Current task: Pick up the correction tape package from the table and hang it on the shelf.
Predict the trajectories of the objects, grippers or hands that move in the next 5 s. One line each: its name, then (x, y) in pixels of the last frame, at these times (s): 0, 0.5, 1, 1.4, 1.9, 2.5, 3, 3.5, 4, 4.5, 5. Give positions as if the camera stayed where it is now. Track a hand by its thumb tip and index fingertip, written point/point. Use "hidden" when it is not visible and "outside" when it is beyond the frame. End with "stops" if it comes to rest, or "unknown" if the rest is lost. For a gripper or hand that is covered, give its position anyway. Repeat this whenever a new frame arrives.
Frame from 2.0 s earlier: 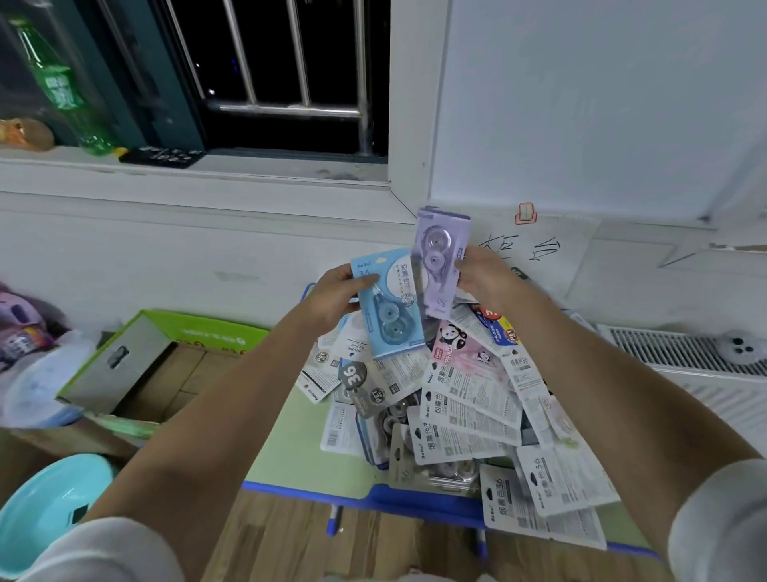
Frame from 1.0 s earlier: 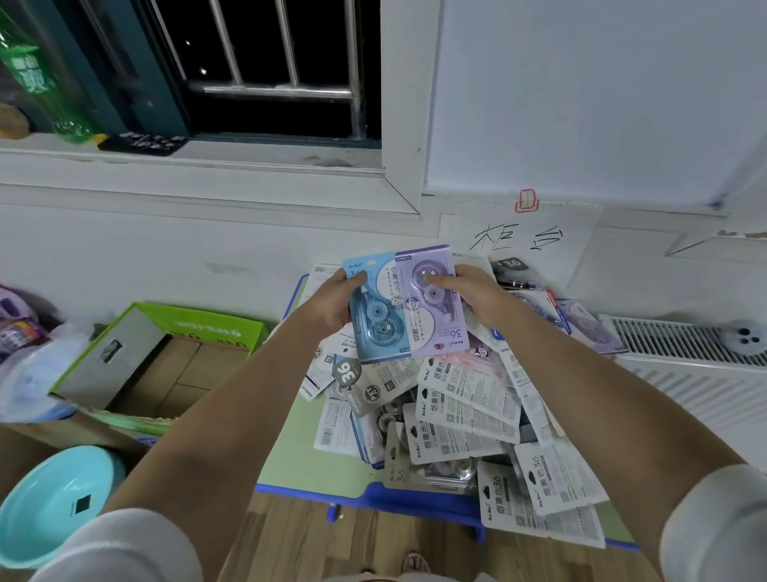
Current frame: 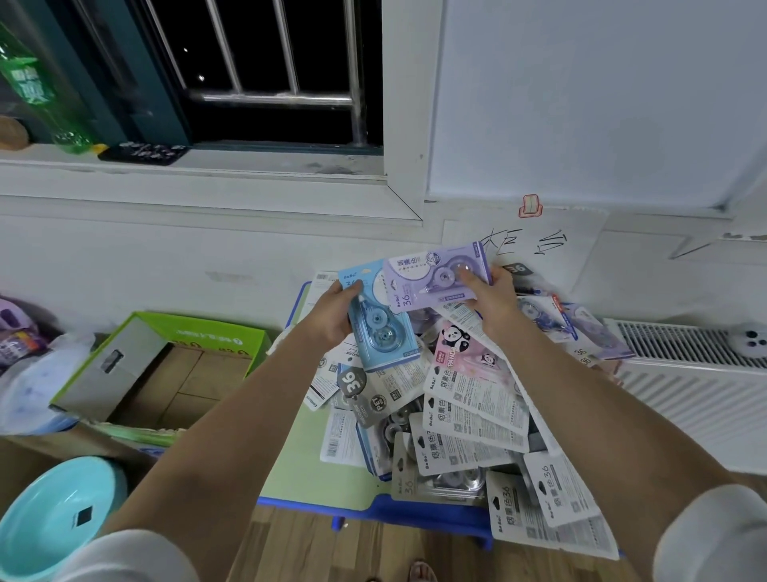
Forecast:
blue correction tape package: (379, 317) (373, 314) (370, 312) (362, 315) (340, 319) (350, 353) (551, 514) outside hidden hidden hidden
purple correction tape package: (436, 277) (437, 294) (426, 296) (416, 301) (407, 304) (412, 365) outside hidden hidden hidden hidden
left hand: (362, 285)/(366, 283) (358, 283)/(363, 283) (355, 283)/(358, 283) (343, 285)/(349, 286) (321, 287)/(329, 293) (344, 313)/(348, 322) (571, 465)/(573, 472) unknown
right hand: (455, 271)/(474, 271) (460, 285)/(474, 269) (435, 321)/(437, 308) (428, 327)/(421, 317) (418, 335)/(406, 326) (408, 409)/(404, 390) outside unknown

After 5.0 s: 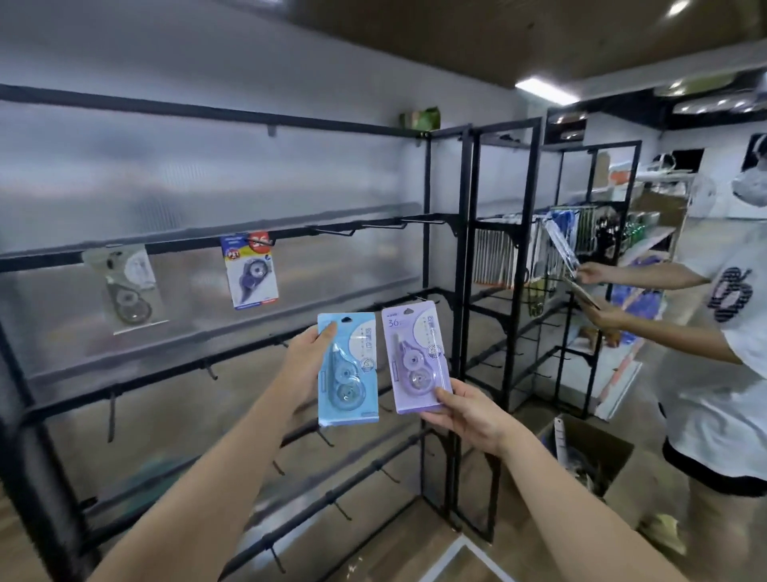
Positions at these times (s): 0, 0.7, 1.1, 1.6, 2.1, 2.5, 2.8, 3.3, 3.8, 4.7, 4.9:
blue correction tape package: (348, 368) (352, 277) (355, 268) (346, 278) (322, 269) (309, 265) (309, 264) (303, 264) stops
purple correction tape package: (416, 356) (414, 266) (418, 253) (422, 249) (422, 250) (426, 244) (427, 245) (431, 251) (431, 252) (389, 249) (375, 249)
left hand: (336, 326)/(347, 336) (344, 240)/(352, 248) (350, 231)/(357, 240) (343, 237)/(349, 243) (323, 233)/(325, 240) (311, 232)/(311, 240) (312, 243)/(312, 258) (341, 294)/(339, 301) (369, 289)/(363, 295) (362, 287)/(355, 290) (359, 289)/(351, 290)
right hand: (432, 389)/(420, 383) (427, 290)/(412, 290) (425, 276)/(412, 277) (435, 272)/(412, 272) (434, 276)/(419, 271) (440, 267)/(420, 270) (441, 267)/(420, 270) (447, 272)/(424, 276) (449, 270)/(424, 275) (399, 267)/(392, 268) (385, 266)/(377, 266)

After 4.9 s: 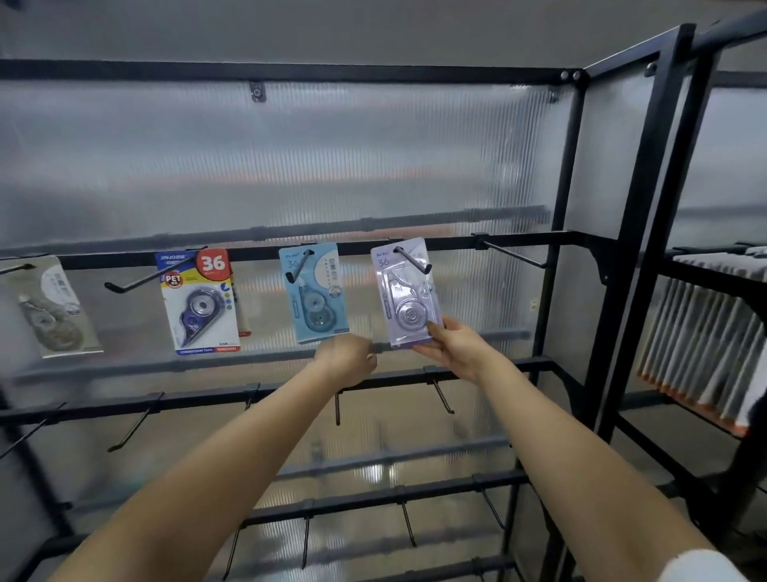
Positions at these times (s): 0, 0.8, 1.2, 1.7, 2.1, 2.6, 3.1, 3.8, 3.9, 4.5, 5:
left hand: (374, 352)/(368, 348) (343, 399)/(335, 381) (289, 519)/(277, 450) outside unknown
right hand: (422, 324)/(412, 319) (409, 398)/(406, 370) (341, 510)/(349, 444) outside/(185, 529) outside unknown

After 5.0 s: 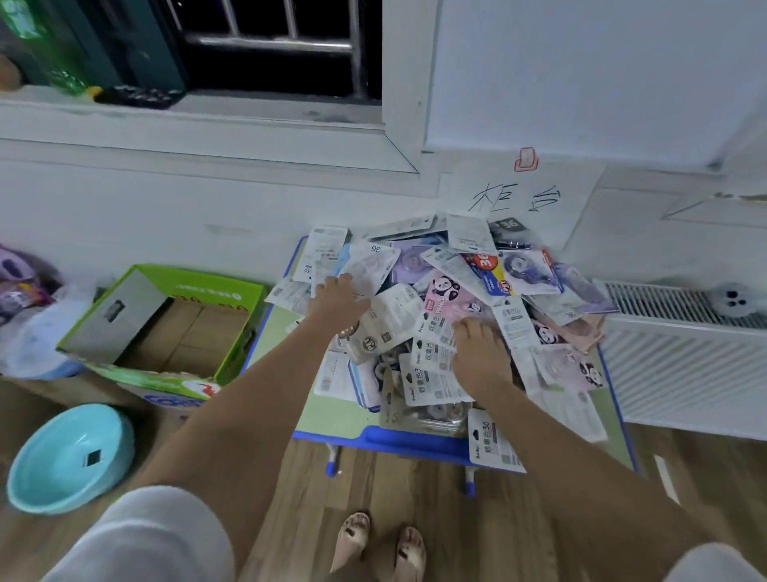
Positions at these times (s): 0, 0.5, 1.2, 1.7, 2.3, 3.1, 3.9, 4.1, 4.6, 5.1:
white correction tape package: (369, 266) (368, 270) (360, 252) (366, 255) (412, 300) outside hidden hidden hidden hidden
olive-beige correction tape package: (455, 332) (462, 332) (447, 270) (445, 275) (489, 330) outside hidden hidden hidden hidden
left hand: (366, 297)/(346, 278) (359, 296)/(334, 282) (333, 252)/(340, 245) (347, 230)/(345, 228) (416, 259)/(415, 255) outside unknown
right hand: (458, 349)/(457, 316) (465, 348)/(455, 313) (437, 265)/(439, 252) (433, 281)/(432, 268) (482, 336)/(476, 330) outside unknown

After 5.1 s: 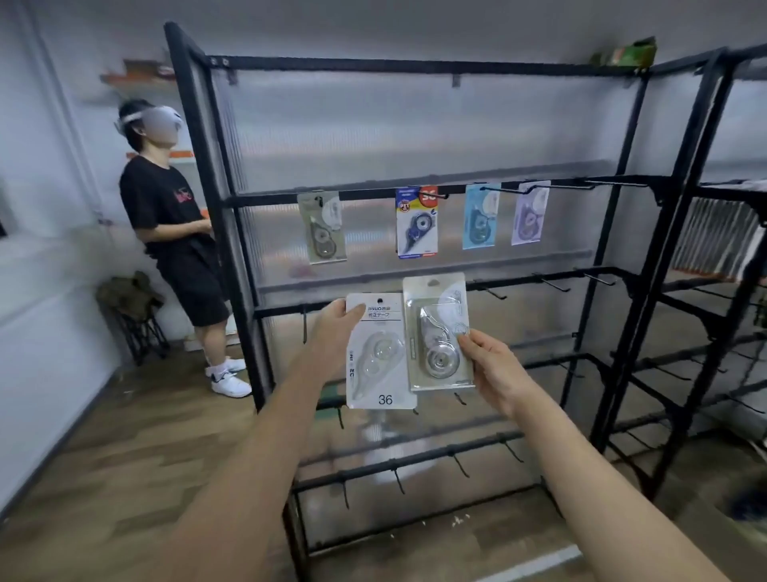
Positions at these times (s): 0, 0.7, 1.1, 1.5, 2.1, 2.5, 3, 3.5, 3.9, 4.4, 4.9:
white correction tape package: (380, 350) (314, 296) (311, 299) (287, 305) (316, 293) (416, 290) (588, 272) (649, 234) (655, 226) (659, 216) (661, 216)
olive-beige correction tape package: (437, 331) (334, 251) (334, 246) (326, 232) stops
left hand: (364, 307)/(370, 312) (297, 265)/(302, 265) (290, 270)/(295, 270) (266, 276)/(270, 278) (299, 266)/(301, 266) (405, 261)/(409, 262) (574, 237)/(579, 239) (637, 199)/(635, 201) (645, 190)/(641, 193) (640, 182)/(641, 188) (639, 181)/(640, 187)
right hand: (455, 340)/(439, 340) (351, 251)/(339, 247) (348, 245)/(337, 246) (339, 232)/(330, 238) (356, 256)/(358, 256) (477, 289)/(472, 280) (659, 275)/(653, 268) (694, 259)/(685, 250) (670, 249)/(667, 249) (646, 247)/(653, 248) (627, 252)/(635, 250)

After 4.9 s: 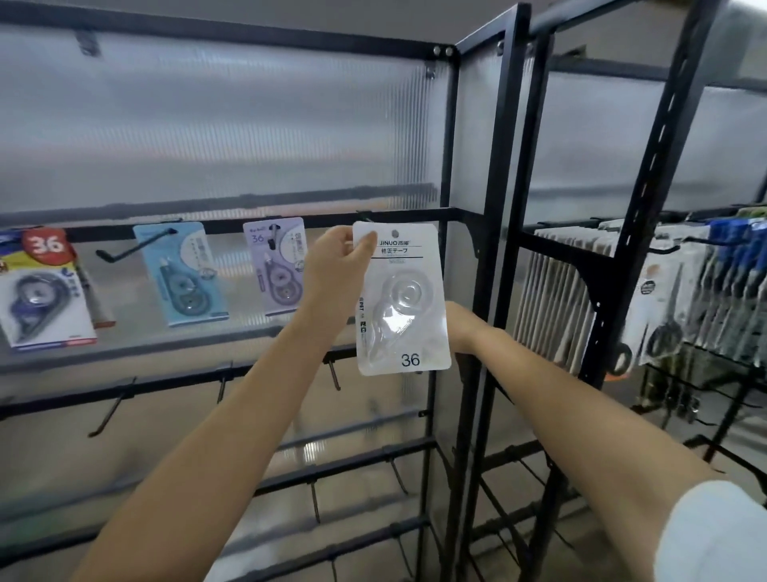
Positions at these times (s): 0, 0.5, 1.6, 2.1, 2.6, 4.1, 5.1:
white correction tape package: (401, 298) (407, 298) (375, 260) (370, 257) (370, 257) hidden hidden
left hand: (371, 229)/(375, 241) (375, 232)/(379, 240) (359, 229)/(343, 233) (341, 333)/(323, 319) (35, 563)/(13, 535) unknown
right hand: (415, 332)/(417, 333) (421, 328)/(423, 331) (429, 323)/(414, 309) (367, 355)/(355, 343) (92, 494)/(81, 468) unknown

